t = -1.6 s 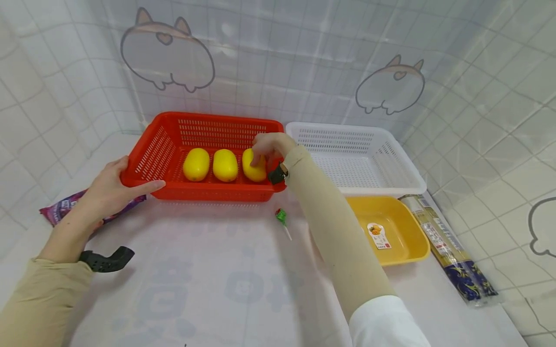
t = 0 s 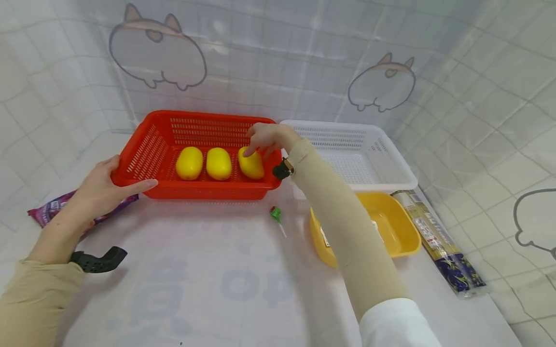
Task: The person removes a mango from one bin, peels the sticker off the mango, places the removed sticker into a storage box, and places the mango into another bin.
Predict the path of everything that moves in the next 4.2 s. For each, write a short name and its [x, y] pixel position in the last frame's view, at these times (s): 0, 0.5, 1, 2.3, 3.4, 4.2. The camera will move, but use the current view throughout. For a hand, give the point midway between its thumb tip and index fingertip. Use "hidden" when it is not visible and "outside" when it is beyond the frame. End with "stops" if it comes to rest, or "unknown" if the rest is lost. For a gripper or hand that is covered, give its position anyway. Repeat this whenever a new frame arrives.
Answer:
right hand: [235, 145] [228, 143] [233, 142] [278, 175] [317, 188] [331, 192]

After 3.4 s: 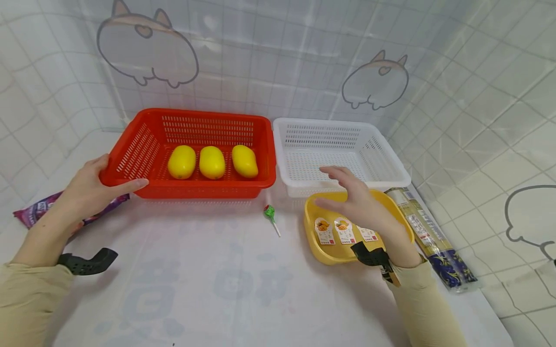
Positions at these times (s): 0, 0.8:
right hand: [311, 186] [325, 190]

